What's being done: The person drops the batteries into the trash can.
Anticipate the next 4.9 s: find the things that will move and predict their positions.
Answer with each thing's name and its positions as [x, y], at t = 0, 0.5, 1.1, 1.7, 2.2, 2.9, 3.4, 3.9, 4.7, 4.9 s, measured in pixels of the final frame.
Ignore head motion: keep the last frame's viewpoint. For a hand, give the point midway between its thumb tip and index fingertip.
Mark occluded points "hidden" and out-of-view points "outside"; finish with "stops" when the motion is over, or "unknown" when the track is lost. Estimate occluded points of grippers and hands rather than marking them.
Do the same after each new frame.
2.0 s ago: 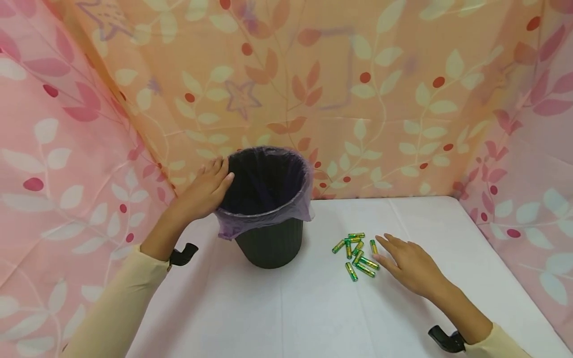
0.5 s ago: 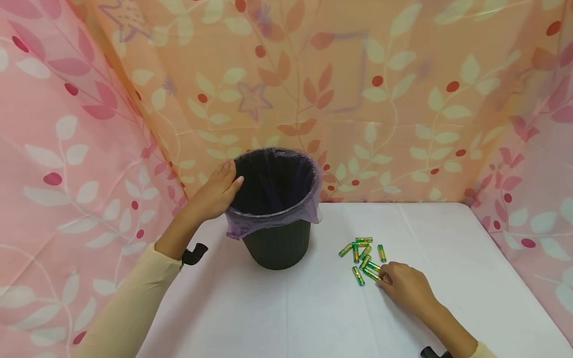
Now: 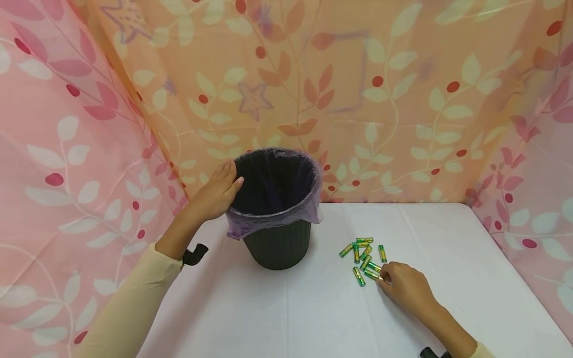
green and gold battery: [373, 275] [375, 271] [367, 261] [355, 245] [348, 232] [335, 216] [322, 204] [307, 191] [287, 177] [286, 181]
right hand: [380, 284] [381, 275] [373, 267] [363, 249] [357, 237] [344, 220] [330, 208] [313, 194] [290, 175] [287, 173]

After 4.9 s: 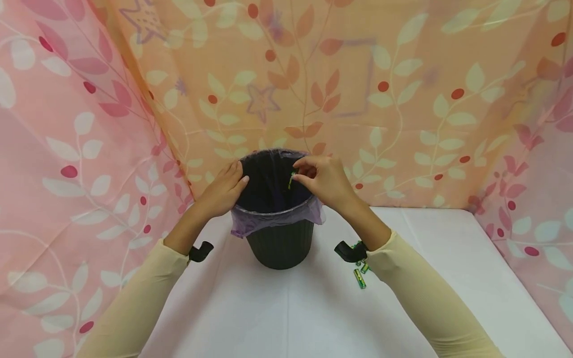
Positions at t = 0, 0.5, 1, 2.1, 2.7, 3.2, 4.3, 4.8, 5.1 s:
right hand: [292, 173] [304, 179] [328, 204] [342, 246] [343, 258] [349, 261] [361, 278] [361, 284] [360, 285]

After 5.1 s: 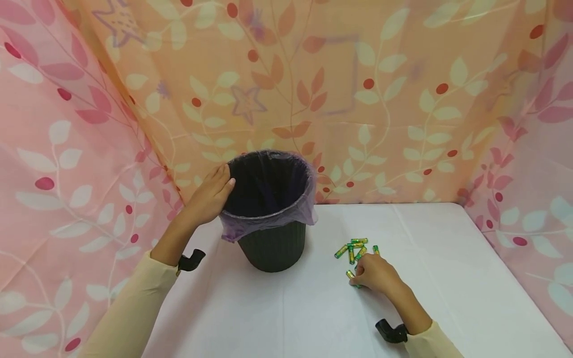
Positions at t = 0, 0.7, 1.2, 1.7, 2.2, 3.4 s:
green and gold battery: [353, 278] [353, 278] [352, 279] [349, 272] [342, 258] [324, 201]
right hand: [354, 284] [356, 287] [356, 286] [354, 279] [347, 265] [327, 204]

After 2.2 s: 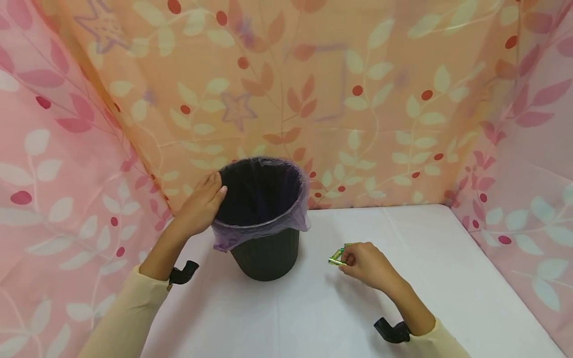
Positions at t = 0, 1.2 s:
green and gold battery: [338, 263] [320, 206]
right hand: [342, 269] [322, 209]

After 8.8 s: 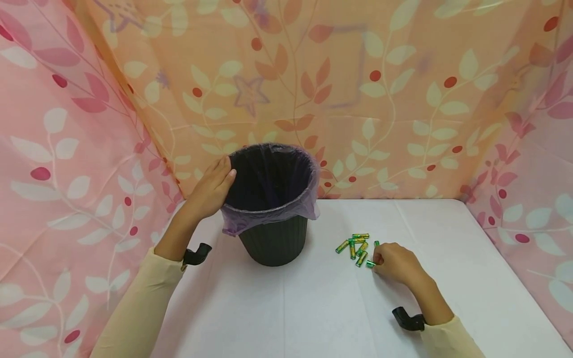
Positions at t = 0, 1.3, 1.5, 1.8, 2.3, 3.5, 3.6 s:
green and gold battery: [373, 265] [363, 249] [355, 242] [350, 233] [339, 217] [303, 171] hidden
right hand: [375, 269] [356, 252] [353, 246] [347, 237] [339, 222] [299, 176] unknown

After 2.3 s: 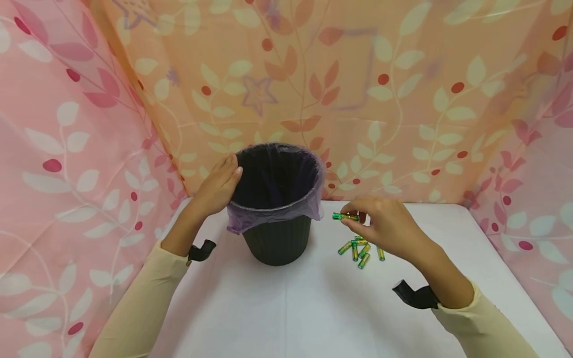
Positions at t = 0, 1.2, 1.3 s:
green and gold battery: [345, 217] [311, 171] hidden
right hand: [344, 222] [306, 175] unknown

